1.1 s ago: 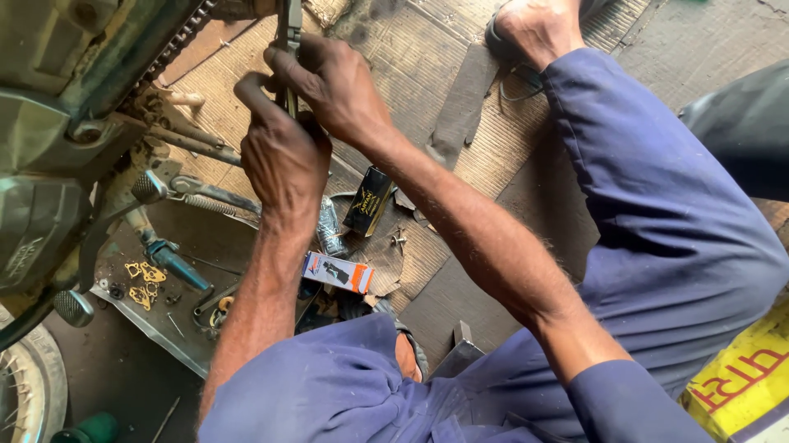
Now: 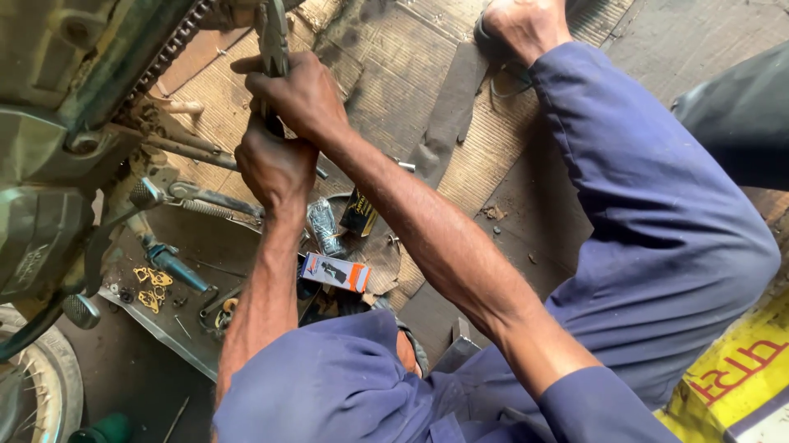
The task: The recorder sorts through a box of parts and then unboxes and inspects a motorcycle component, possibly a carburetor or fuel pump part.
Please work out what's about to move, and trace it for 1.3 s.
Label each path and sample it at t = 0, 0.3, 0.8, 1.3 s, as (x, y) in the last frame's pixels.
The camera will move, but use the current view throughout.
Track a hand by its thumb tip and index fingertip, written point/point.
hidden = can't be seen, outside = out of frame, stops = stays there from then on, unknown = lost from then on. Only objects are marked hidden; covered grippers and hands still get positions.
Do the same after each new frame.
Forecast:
left hand: (308, 111)/(286, 113) (300, 120)/(279, 131) (309, 125)/(282, 118) (307, 134)/(286, 146)
right hand: (256, 81)/(253, 74) (250, 85)/(235, 76) (247, 75)/(249, 71) (260, 44)/outside

